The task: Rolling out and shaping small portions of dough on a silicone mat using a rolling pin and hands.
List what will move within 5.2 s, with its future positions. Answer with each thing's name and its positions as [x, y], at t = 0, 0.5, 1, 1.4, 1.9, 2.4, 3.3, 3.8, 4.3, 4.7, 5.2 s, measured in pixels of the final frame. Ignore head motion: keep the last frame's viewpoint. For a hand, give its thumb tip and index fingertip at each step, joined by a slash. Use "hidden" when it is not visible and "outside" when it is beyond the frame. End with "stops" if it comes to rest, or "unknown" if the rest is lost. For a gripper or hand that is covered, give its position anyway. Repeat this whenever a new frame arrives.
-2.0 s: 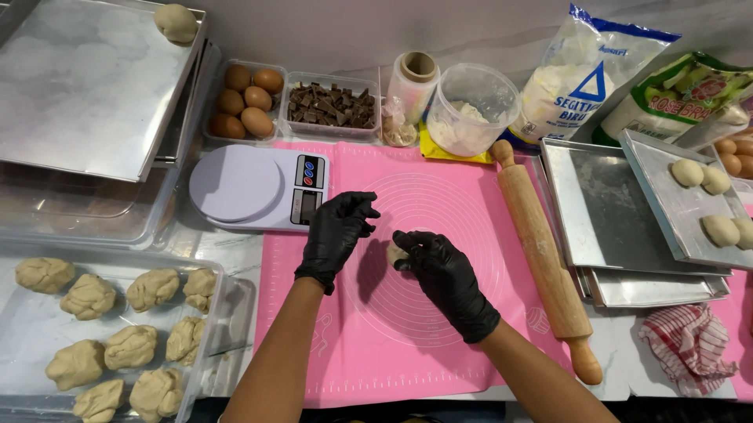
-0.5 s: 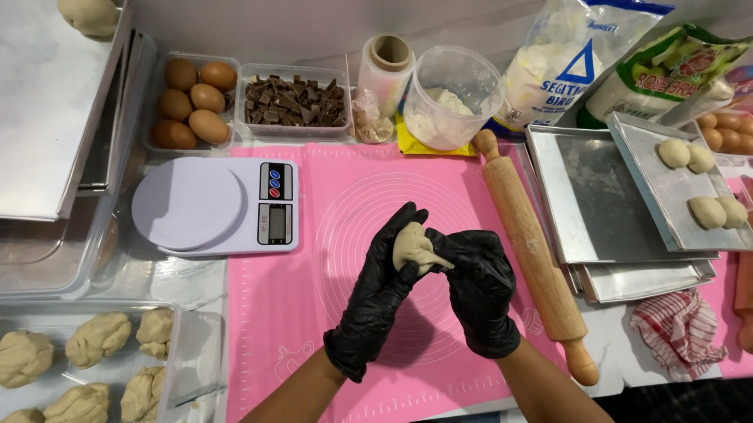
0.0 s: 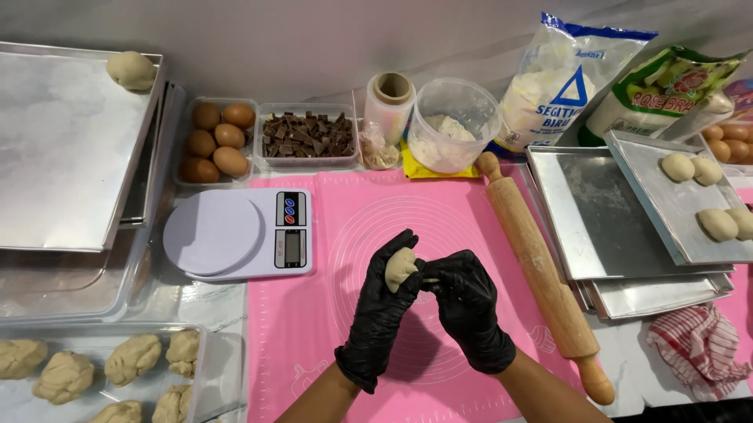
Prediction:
small dough ball: [401, 269] [394, 268] [399, 270] [403, 267] [387, 267] [396, 273] [410, 276] [399, 293] [402, 278] [391, 284] [407, 272]
left hand: [420, 274]/[409, 236] [413, 268]/[405, 235] [427, 275]/[410, 230] [422, 274]/[411, 234] [435, 276]/[404, 232] [384, 253]/[369, 206] [367, 244]/[352, 215] [355, 223]/[351, 209] [366, 232]/[361, 214] [359, 230]/[353, 209] [428, 263]/[431, 257]
right hand: [438, 273]/[421, 281] [410, 300]/[416, 277] [415, 289]/[418, 276] [419, 283]/[422, 279] [447, 275]/[438, 253] [444, 252]/[430, 226] [394, 283]/[396, 244] [384, 288]/[374, 260] [383, 290]/[372, 256] [372, 311]/[361, 267] [383, 274]/[397, 242]

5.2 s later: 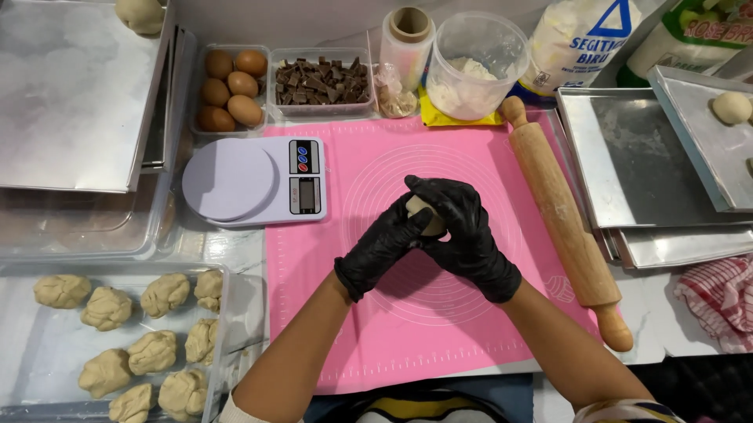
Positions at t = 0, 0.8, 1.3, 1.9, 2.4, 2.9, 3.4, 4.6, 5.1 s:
small dough ball: [425, 215] [433, 224] [439, 227] [439, 224] [440, 223] [436, 224] [439, 224] hidden [416, 221]
left hand: [447, 205]/[450, 201] [426, 220]/[428, 215] [445, 232]/[447, 204] [453, 236]/[446, 208] [455, 242]/[445, 212] [467, 234]/[447, 191] [444, 235]/[454, 213] [344, 183]/[350, 156] [351, 181]/[357, 154]
right hand: [401, 219]/[415, 184] [419, 206]/[412, 189] [413, 211]/[416, 171] [436, 218]/[422, 185] [431, 214]/[427, 184] [423, 227]/[413, 196] [416, 224]/[416, 196] [404, 235]/[398, 206] [409, 233]/[401, 199]

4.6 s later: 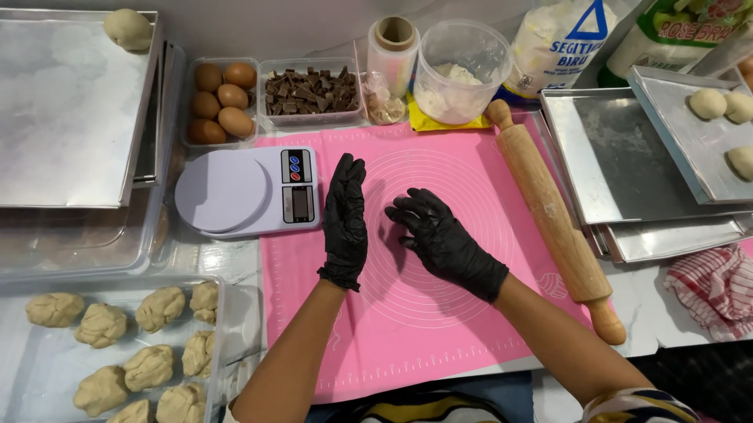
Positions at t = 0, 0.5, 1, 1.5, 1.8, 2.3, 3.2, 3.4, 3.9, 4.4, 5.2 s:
small dough ball: hidden [409, 227] [423, 234] [428, 226] [425, 224] [416, 223] [421, 232] [417, 235] [417, 221] [418, 224] [418, 230]
left hand: [337, 192]/[341, 164] [343, 189]/[349, 162] [435, 225]/[435, 224] [440, 244]/[433, 225] [430, 233]/[427, 219] [348, 180]/[344, 159] [433, 219]/[439, 220] [421, 210]/[432, 221] [344, 192]/[354, 172] [351, 193]/[348, 168] [443, 236]/[440, 222]
right hand: [398, 240]/[390, 212] [402, 238]/[393, 205] [399, 230]/[407, 193] [422, 245]/[408, 201] [405, 233]/[403, 193] [402, 244]/[396, 197] [391, 253]/[398, 202] [393, 264]/[396, 208] [397, 245]/[400, 193] [397, 232]/[387, 209] [404, 235]/[396, 205]

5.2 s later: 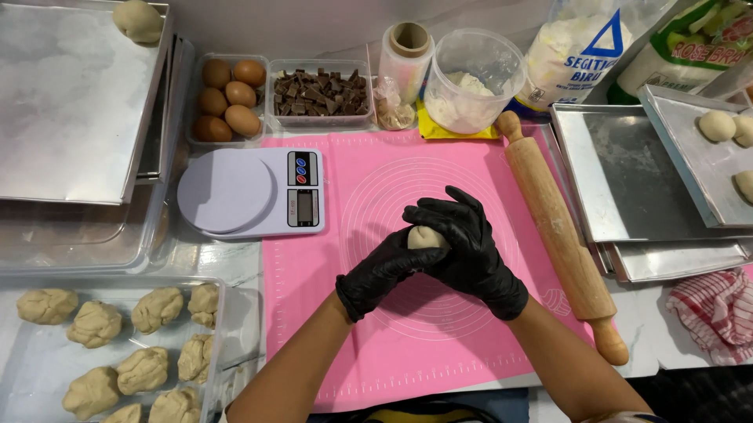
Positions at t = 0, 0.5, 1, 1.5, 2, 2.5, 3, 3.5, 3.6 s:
left hand: [451, 246]/[447, 232] [436, 230]/[431, 219] [442, 242]/[434, 224] [452, 244]/[445, 233] [451, 247]/[441, 220] [423, 232]/[424, 218] [451, 243]/[443, 225] [449, 258]/[442, 224] [449, 262]/[440, 230]
right hand: [413, 245]/[405, 213] [400, 248]/[412, 201] [413, 237]/[414, 202] [409, 240]/[417, 202] [411, 243]/[414, 212] [401, 260]/[417, 211] [408, 236]/[424, 201] [408, 247]/[418, 204] [404, 250]/[414, 203]

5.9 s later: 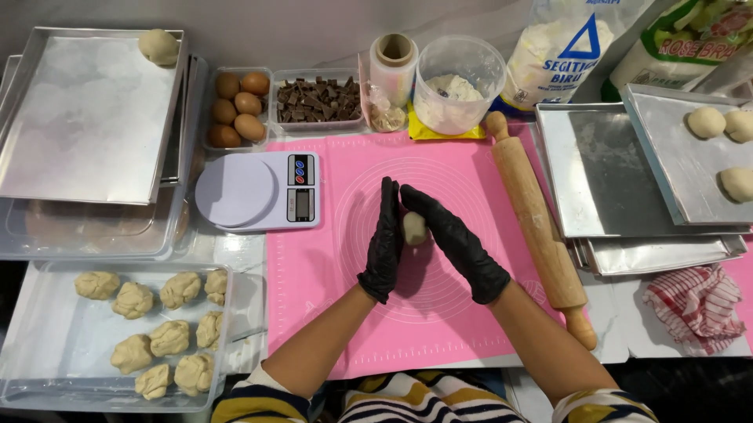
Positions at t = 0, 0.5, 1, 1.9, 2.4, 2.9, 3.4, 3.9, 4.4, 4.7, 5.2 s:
small dough ball: [414, 228] [417, 232] [421, 235] [415, 231] [405, 236] [418, 223] [419, 228] [420, 228] [408, 224] [401, 230] [419, 208]
left hand: [394, 214]/[393, 188] [403, 221]/[396, 193] [393, 227]/[400, 202] [368, 207]/[373, 182] [367, 200]/[359, 173] [431, 223]/[430, 209] [438, 241]/[427, 202] [439, 245]/[431, 209] [379, 193]/[366, 170] [350, 190]/[346, 167] [399, 207]/[399, 188]
right hand: [426, 207]/[408, 186] [418, 208]/[409, 181] [434, 198]/[418, 172] [397, 236]/[395, 216] [387, 262]/[381, 210] [393, 243]/[400, 191] [404, 222]/[400, 199] [398, 226]/[402, 198] [392, 242]/[394, 198] [395, 234]/[387, 205] [398, 231]/[405, 188]

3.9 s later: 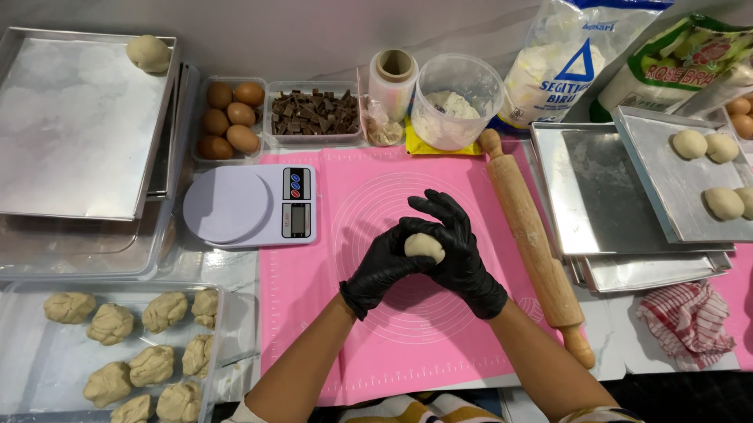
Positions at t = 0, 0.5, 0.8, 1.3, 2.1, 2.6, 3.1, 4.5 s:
small dough ball: [424, 247] [411, 242] [402, 247] [421, 225] [410, 241] [407, 244] [403, 244] [414, 241]
left hand: [443, 263]/[433, 226] [381, 210]/[369, 187] [351, 206]/[347, 183] [400, 223]/[399, 204] [432, 234]/[427, 216] [353, 202]/[342, 178] [340, 208]/[347, 183] [416, 242]/[394, 192]
right hand: [402, 244]/[406, 216] [394, 261]/[397, 215] [395, 251]/[387, 221] [400, 248]/[407, 205] [391, 261]/[399, 217] [396, 262]/[387, 223] [395, 259]/[385, 221] [398, 260]/[402, 220]

